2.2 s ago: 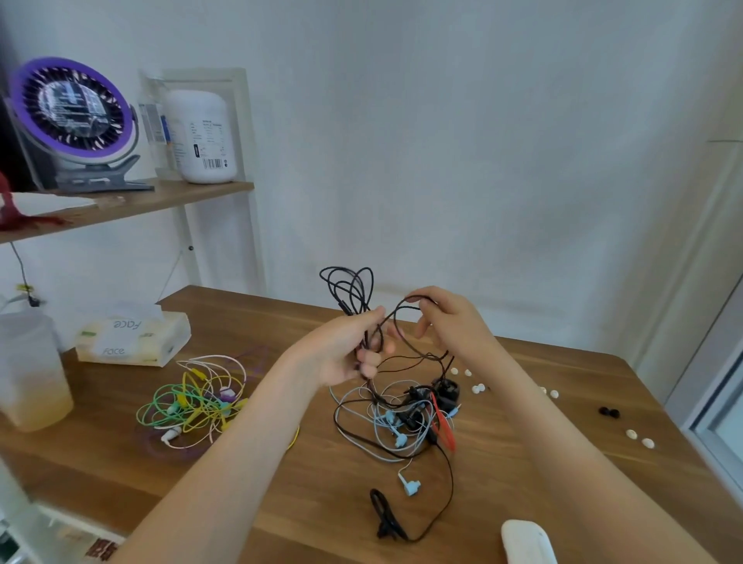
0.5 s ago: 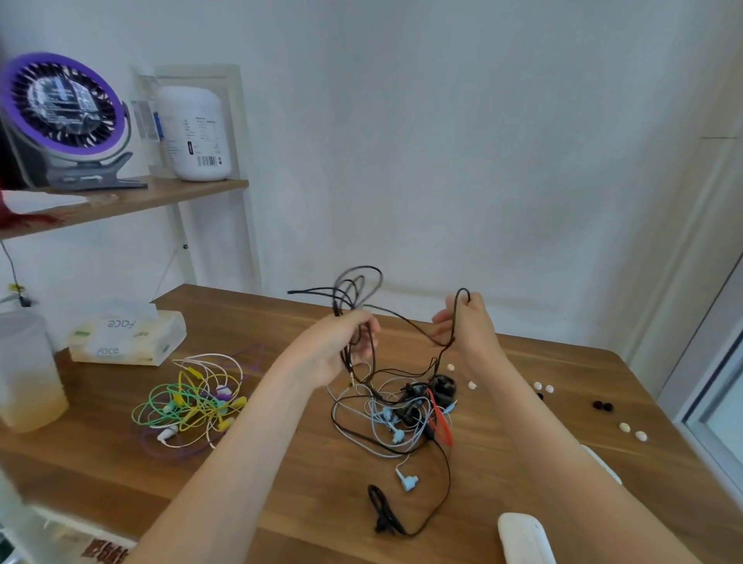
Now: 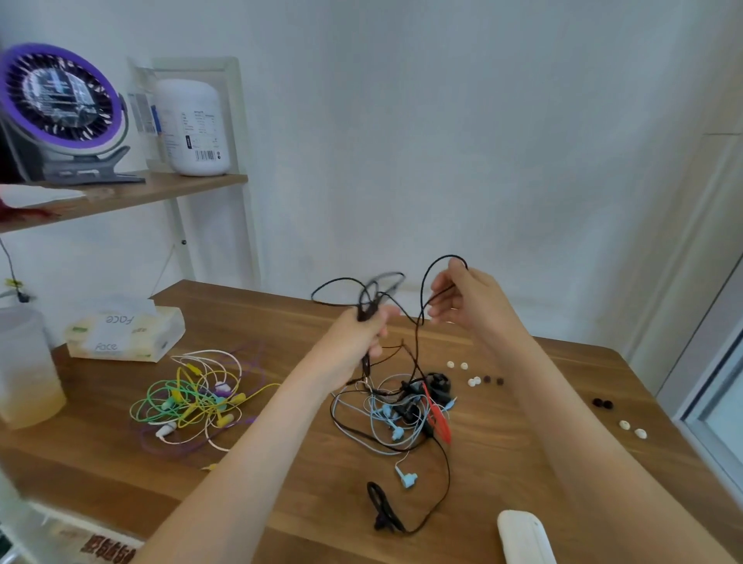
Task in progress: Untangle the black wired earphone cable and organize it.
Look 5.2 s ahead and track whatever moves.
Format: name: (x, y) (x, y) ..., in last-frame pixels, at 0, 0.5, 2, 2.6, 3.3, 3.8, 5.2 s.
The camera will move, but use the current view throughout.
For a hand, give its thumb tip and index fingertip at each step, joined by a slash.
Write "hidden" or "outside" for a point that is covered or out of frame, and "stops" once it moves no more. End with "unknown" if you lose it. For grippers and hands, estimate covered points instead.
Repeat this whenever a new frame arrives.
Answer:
black wired earphones: (369, 307) (360, 276) (376, 281) (340, 277) (367, 323) (362, 309) (419, 305)
left hand: (387, 313)/(398, 317) (381, 271)/(392, 297) (402, 291)/(398, 310) (357, 277)/(363, 298) (373, 344)/(370, 350) (378, 323)/(381, 340) (438, 320)/(441, 338)
right hand: (451, 260)/(433, 289) (392, 321)/(394, 316) (393, 269)/(385, 263) (384, 354)/(373, 357) (401, 333)/(384, 333) (406, 335)/(392, 337) (475, 344)/(451, 328)

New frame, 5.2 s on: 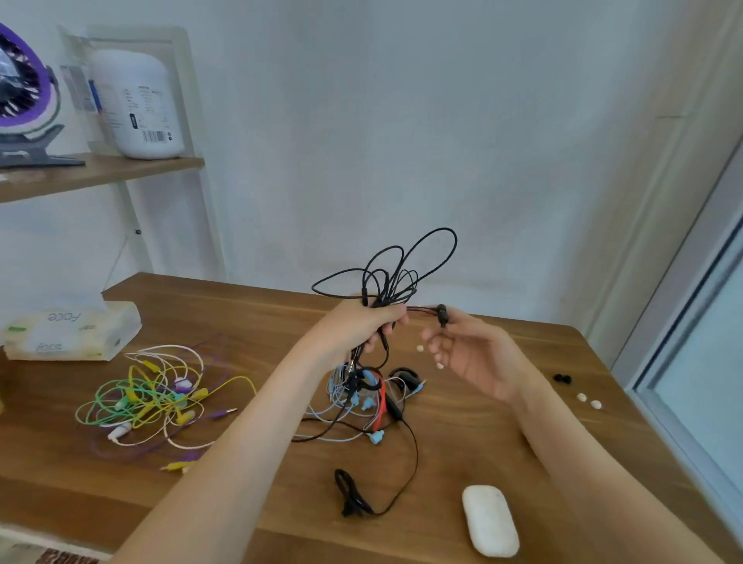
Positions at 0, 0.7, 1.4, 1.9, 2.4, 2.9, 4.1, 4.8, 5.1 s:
black wired earphones: (385, 291) (455, 336) (417, 309) (396, 284) (405, 300) (428, 370) (445, 393) (459, 421) (450, 418)
left hand: (405, 305)/(407, 323) (473, 362)/(474, 378) (445, 306)/(443, 330) (423, 277)/(416, 300) (435, 295)/(424, 322) (455, 375)/(450, 400) (450, 411)/(446, 403) (452, 444)/(459, 418) (434, 376)/(455, 370)
right hand: (441, 328)/(418, 313) (484, 368)/(482, 374) (438, 390)/(437, 362) (402, 386)/(377, 359) (432, 357)/(423, 366) (449, 394)/(440, 397) (489, 367)/(475, 342) (458, 393)/(449, 393) (476, 391)/(463, 395)

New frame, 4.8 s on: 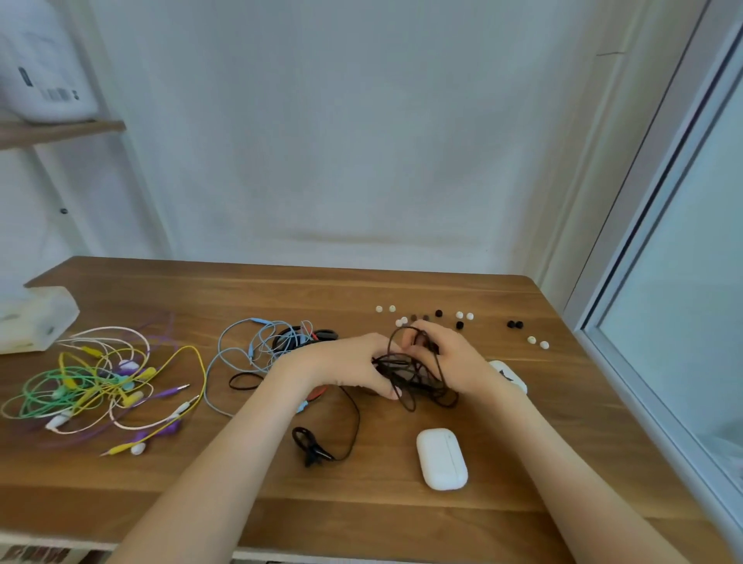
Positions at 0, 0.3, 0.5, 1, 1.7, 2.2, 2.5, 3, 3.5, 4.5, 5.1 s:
black wired earphones: (412, 372) (405, 371) (403, 374) (392, 377) (395, 388) (407, 385) (401, 384) (400, 383) (398, 375) stops
left hand: (403, 394)/(412, 369) (382, 331)/(404, 324) (338, 344)/(391, 323) (372, 328)/(396, 263) (406, 314)/(414, 304) (417, 349)/(415, 329) (409, 342)/(403, 333) (403, 337)/(403, 329) (404, 326)/(389, 319) (390, 321)/(406, 312) (400, 326)/(404, 315)
right hand: (411, 347)/(402, 347) (429, 343)/(417, 348) (416, 341)/(407, 336) (380, 349)/(373, 355) (390, 350)/(377, 340) (401, 333)/(402, 341) (404, 331)/(395, 338) (406, 334)/(394, 331) (408, 324)/(401, 315) (402, 329)/(398, 324) (406, 326)/(401, 313)

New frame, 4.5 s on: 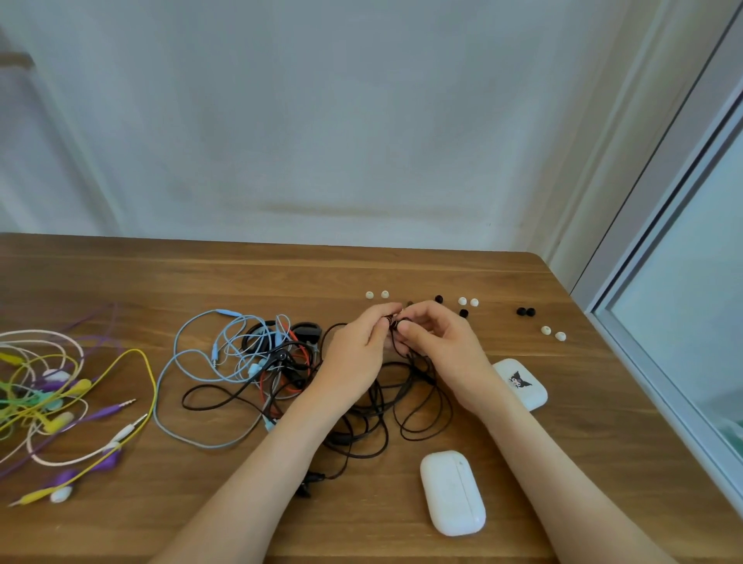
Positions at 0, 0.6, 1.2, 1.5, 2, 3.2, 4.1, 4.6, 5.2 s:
black silicone ear tip: (463, 313) (463, 313) (446, 312) (436, 311) (418, 310) (407, 318) (403, 320) (405, 320) (410, 323)
left hand: (385, 316)/(403, 303) (397, 322)/(401, 308) (394, 320)/(398, 308) (391, 317)/(398, 311) (406, 321)/(412, 319) (420, 344)/(400, 324) (397, 325)/(401, 317) (393, 319)/(404, 308) (400, 322)/(413, 314)
right hand: (399, 325)/(395, 319) (405, 321)/(399, 306) (459, 324)/(463, 295) (465, 319)/(458, 301) (424, 308)/(414, 304) (413, 318)/(401, 311) (408, 316)/(401, 313) (409, 322)/(402, 317) (409, 324)/(396, 324)

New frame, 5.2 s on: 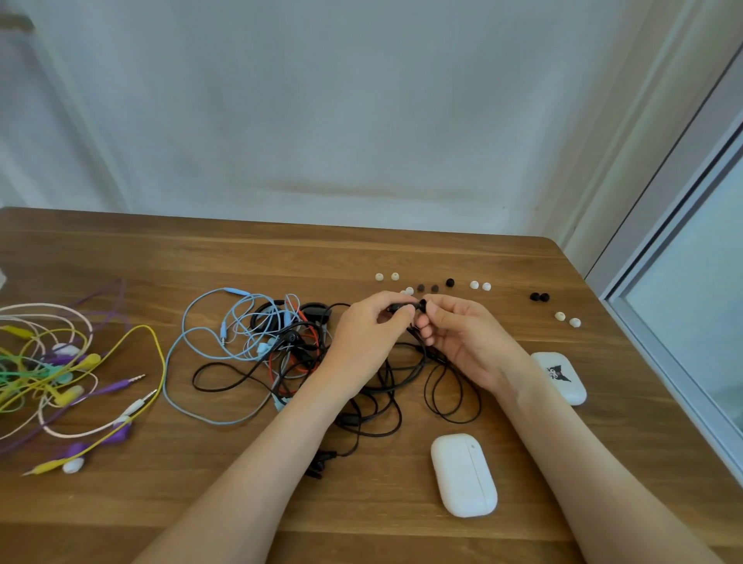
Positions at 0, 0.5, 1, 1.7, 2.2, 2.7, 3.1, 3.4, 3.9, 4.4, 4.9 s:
black silicone ear tip: (423, 305) (421, 303) (415, 308) (408, 315) (411, 313) (413, 317) (414, 305) (413, 306) (407, 306) (415, 304) (417, 300)
left hand: (413, 304)/(426, 296) (412, 306)/(421, 293) (406, 308)/(415, 299) (401, 312)/(411, 306) (403, 312)/(409, 300) (406, 318)/(412, 313) (406, 304)/(409, 287) (406, 306)/(412, 295) (406, 306)/(407, 297) (409, 301)/(403, 295) (417, 307)/(414, 288)
right hand: (421, 306)/(408, 306) (425, 302)/(414, 303) (422, 303)/(412, 304) (416, 313)/(409, 315) (415, 313)/(411, 310) (416, 317)/(413, 317) (424, 302)/(411, 301) (417, 305)/(411, 304) (412, 304)/(408, 297) (422, 297)/(416, 299) (429, 296)/(415, 291)

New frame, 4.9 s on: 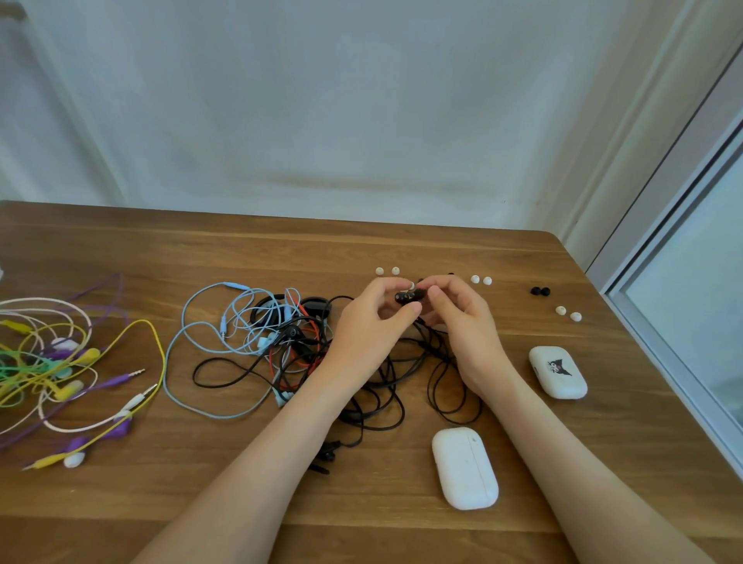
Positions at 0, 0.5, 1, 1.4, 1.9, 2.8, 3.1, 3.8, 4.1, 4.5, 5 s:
black silicone ear tip: (418, 294) (395, 286) (386, 293) (401, 295) (395, 289) hidden hidden hidden hidden hidden hidden
black silicone ear tip: (450, 276) (450, 276) (450, 276) (450, 276) (432, 266) (419, 303) (417, 305) (415, 312) (413, 309) stops
left hand: (418, 301)/(415, 282) (394, 293)/(391, 276) (398, 296)/(395, 287) (392, 297)/(396, 285) (400, 292)/(413, 288) (409, 302)/(415, 325) (408, 304)/(409, 327) (409, 306)/(401, 331) (407, 304)/(407, 326) (407, 302)/(412, 315) (405, 299)/(410, 317)
right hand: (430, 290)/(416, 286) (428, 279)/(420, 274) (432, 277)/(418, 274) (470, 273)/(457, 255) (438, 265)/(434, 257) (422, 302)/(416, 298) (421, 303)/(416, 300) (423, 307)/(414, 314) (424, 305)/(414, 307) (419, 302)/(409, 302) (418, 300)/(408, 296)

